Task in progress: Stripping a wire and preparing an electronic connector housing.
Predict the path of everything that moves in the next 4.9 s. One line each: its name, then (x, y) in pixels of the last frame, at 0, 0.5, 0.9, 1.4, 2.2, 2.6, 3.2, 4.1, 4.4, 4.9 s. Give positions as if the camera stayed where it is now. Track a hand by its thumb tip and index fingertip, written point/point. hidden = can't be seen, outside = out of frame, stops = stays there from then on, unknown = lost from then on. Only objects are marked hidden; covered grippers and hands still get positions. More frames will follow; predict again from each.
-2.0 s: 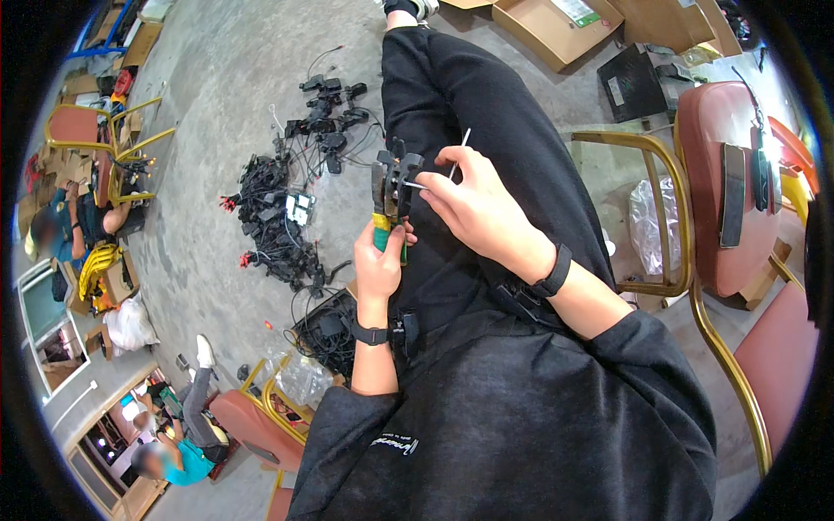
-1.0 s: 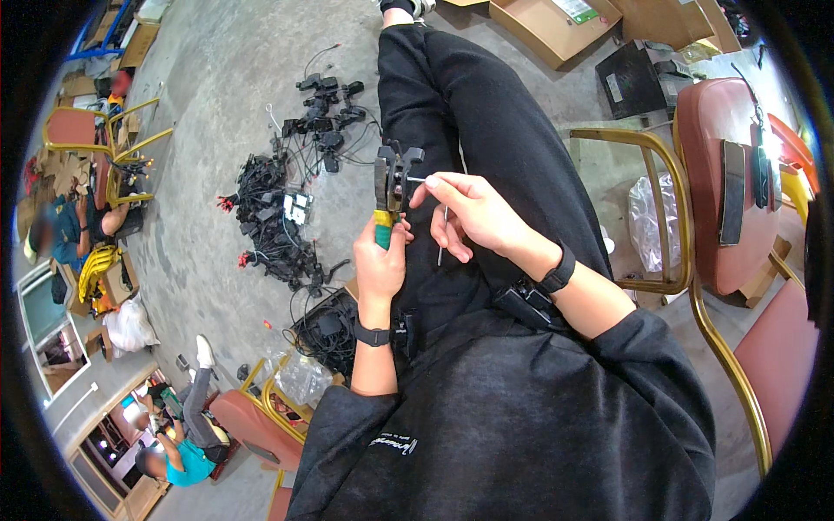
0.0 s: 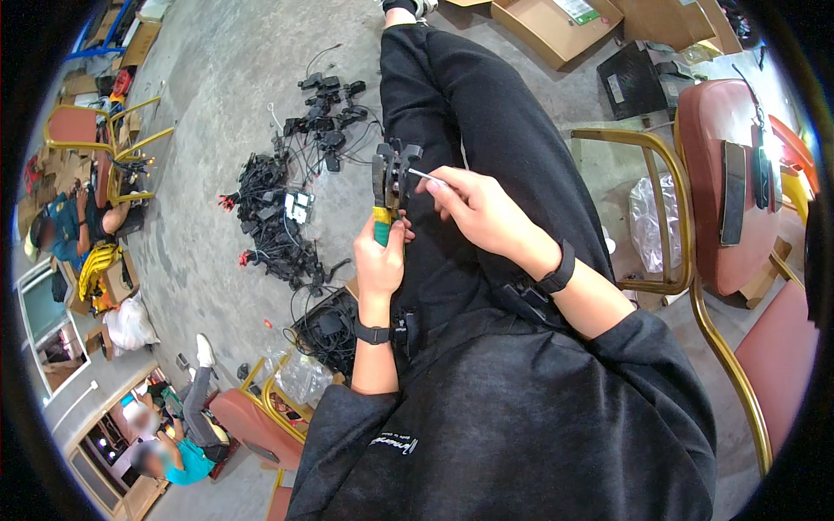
silver L-shaped hex key: (425, 176) (458, 208) (454, 209) (451, 208) (458, 166) (444, 210) (457, 163) (452, 210) (427, 179) (461, 157)
right hand: (433, 186)/(427, 182) (444, 175)/(424, 203) (443, 177)/(425, 201) (438, 180)/(423, 202) (436, 193)/(428, 179) (430, 180)/(414, 206) (431, 191)/(429, 172) (439, 177)/(424, 207) (433, 187)/(431, 186) (439, 189)/(426, 169)

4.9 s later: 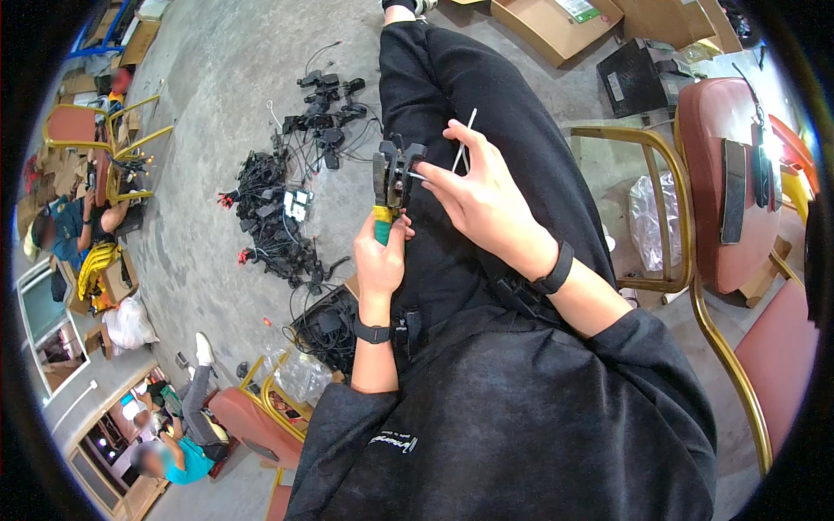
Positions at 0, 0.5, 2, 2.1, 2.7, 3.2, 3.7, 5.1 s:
silver L-shaped hex key: (460, 154) (419, 176) (456, 205) (452, 208) (417, 177) (445, 210) (427, 172) (452, 173)
black plastic housing with red-tipped cable: (405, 167) (402, 167) (411, 168) (411, 168) (400, 169) (408, 169) (400, 169) (419, 177)
left hand: (399, 219)/(403, 214) (397, 220)/(401, 214) (401, 222)/(403, 221) (401, 221)/(403, 220) (396, 222)/(400, 217) (400, 221)/(402, 219) (397, 221)/(400, 216) (411, 234)/(403, 220)
right hand: (438, 186)/(425, 166) (429, 181)/(421, 200) (440, 171)/(425, 201) (436, 175)/(421, 205) (425, 189)/(420, 197) (429, 181)/(415, 213) (432, 185)/(425, 191) (415, 194)/(413, 186)

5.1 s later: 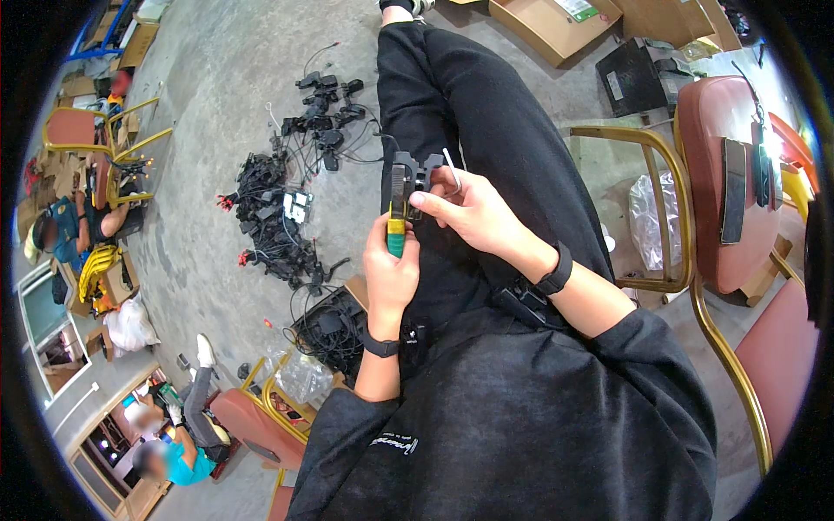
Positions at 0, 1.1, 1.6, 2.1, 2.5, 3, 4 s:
pliers with green and yellow handles: (396, 216) hidden (391, 248) hidden hidden hidden hidden
silver L-shaped hex key: (453, 175) (468, 167) (450, 179) (463, 180) (464, 182) (462, 183) (458, 204)
black plastic housing with red-tipped cable: (420, 178) (428, 187) (410, 198) (422, 186) (427, 178) (426, 178) (415, 181)
left hand: (412, 235)/(404, 221) (423, 231)/(415, 243) (396, 249)/(392, 255) (408, 206)/(400, 184) (421, 198)/(415, 184) (421, 199)/(411, 188) (413, 198)/(413, 199)
right hand: (416, 196)/(414, 187) (451, 176)/(420, 175) (425, 190)/(411, 203) (436, 189)/(446, 204) (438, 191)/(448, 199) (438, 188)/(445, 193) (435, 204)/(428, 182)

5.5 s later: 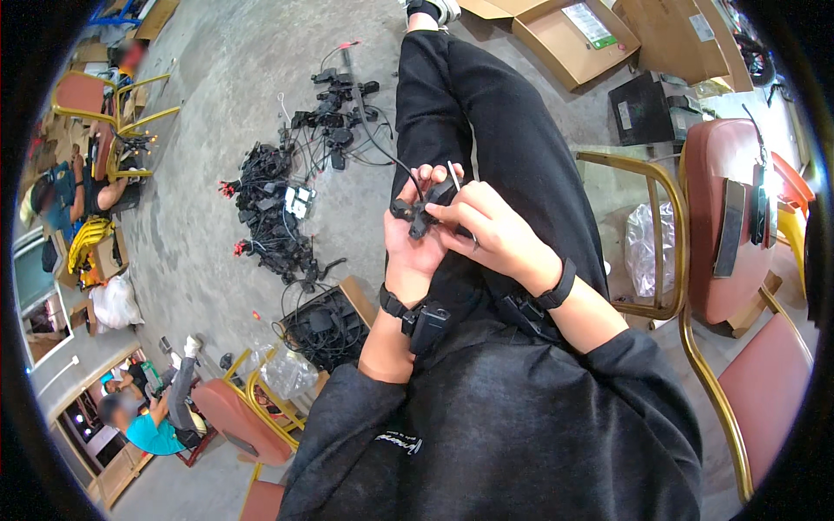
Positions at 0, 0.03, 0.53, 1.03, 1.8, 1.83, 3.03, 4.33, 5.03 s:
silver L-shaped hex key: (457, 182) (457, 182) (453, 188) (467, 240) (522, 181) (522, 181) (515, 181) (498, 198) (505, 250)
black plastic housing with red-tipped cable: (425, 208) (425, 208) (427, 205) (419, 201) (441, 238) (441, 238) (433, 237) (427, 229) (474, 218)
left hand: (406, 173)/(422, 178) (407, 173)/(422, 179) (413, 165)/(422, 178) (400, 169)/(410, 177) (442, 189)/(449, 185) (442, 190)/(449, 185) (430, 190)/(436, 181) (417, 185)/(428, 180) (423, 176)/(437, 171)
right hand: (444, 240)/(437, 214) (445, 240)/(438, 215) (446, 240)/(443, 226) (441, 238)/(446, 225) (470, 181)/(468, 175) (468, 183)/(466, 178) (461, 187)/(459, 184) (450, 213)/(442, 196) (461, 244)/(474, 205)

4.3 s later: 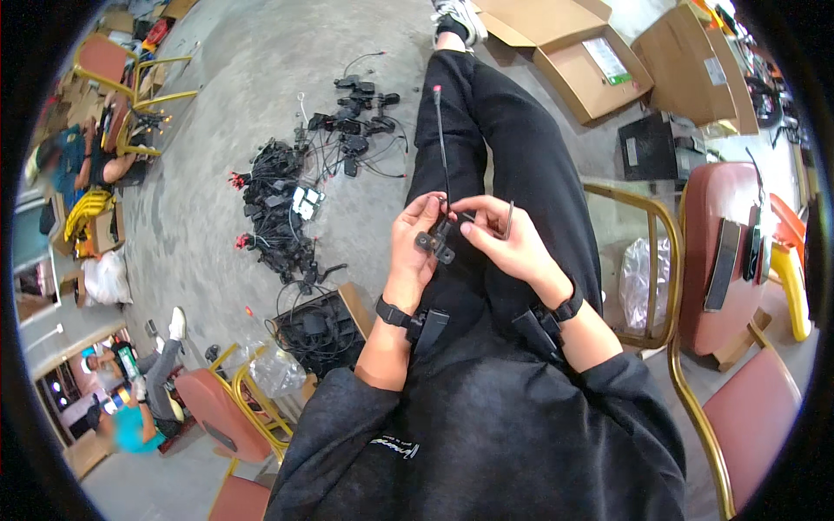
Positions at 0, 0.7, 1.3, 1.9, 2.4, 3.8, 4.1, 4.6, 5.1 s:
silver L-shaped hex key: (509, 220) (512, 269) (494, 189) (570, 176) hidden (541, 407) (544, 396) (611, 369) (595, 215)
black plastic housing with red-tipped cable: (438, 242) (486, 237) (513, 207) (616, 160) hidden (513, 367) (513, 362) (576, 322) (614, 245)
left hand: (433, 199)/(443, 196) (440, 192)/(454, 188) (345, 117)/(348, 125) (358, 87)/(369, 86) (376, 76)/(369, 81) (476, 376)/(477, 353) (481, 377)/(481, 354) (382, 294)/(448, 259) (360, 79)/(371, 88)
right hand: (463, 230)/(456, 213) (471, 260)/(487, 224) (522, 207)/(516, 209) (641, 183)/(605, 174) (636, 142)/(622, 152) (493, 365)/(514, 367) (490, 366)/(511, 357) (576, 338)/(594, 316) (632, 249)/(629, 242)

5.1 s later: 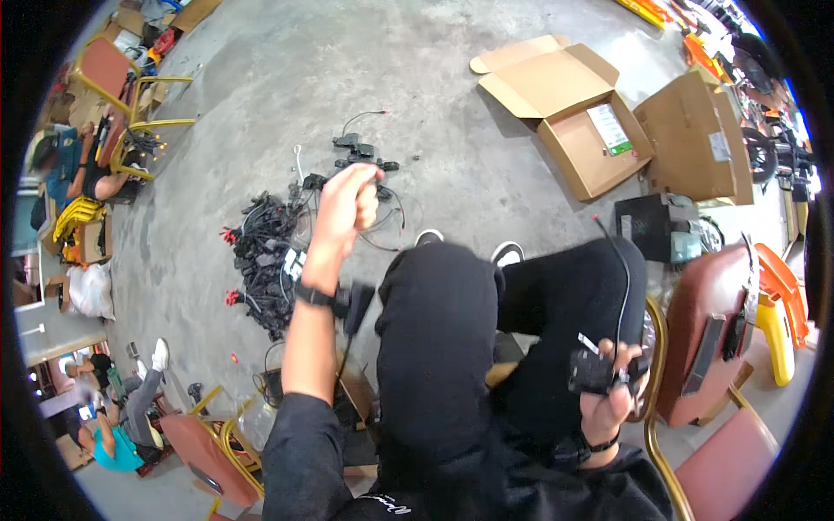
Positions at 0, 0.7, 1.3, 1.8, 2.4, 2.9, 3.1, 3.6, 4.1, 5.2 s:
silver L-shaped hex key: (589, 344) hidden hidden hidden (551, 345) (541, 326) (554, 306) (555, 311) (528, 341) (541, 312)
black plastic housing with red-tipped cable: (602, 373) (580, 345) (558, 319) (562, 342) (511, 343) (501, 333) (497, 313) (503, 298) (501, 299) (487, 315)
small metal spring: hidden hidden hidden hidden (491, 336) (480, 333) (466, 298) (484, 298) (483, 301) hidden
left hand: (368, 169)/(379, 179) (429, 129)/(416, 128) (362, 116)/(359, 133) (450, 371)/(484, 402) (487, 352)/(479, 331) (469, 338)/(467, 324) (465, 314)/(461, 295) (477, 312)/(476, 289) (471, 312)/(474, 291) (469, 306)/(475, 287)
right hand: (617, 381)/(616, 366) (602, 316)/(587, 322) (571, 345)/(569, 331) (552, 356)/(556, 332) (497, 356)/(500, 331) (492, 348)/(493, 321) (506, 334)/(494, 300) (495, 319)/(502, 281) (492, 315)/(499, 288) (496, 310)/(491, 304)

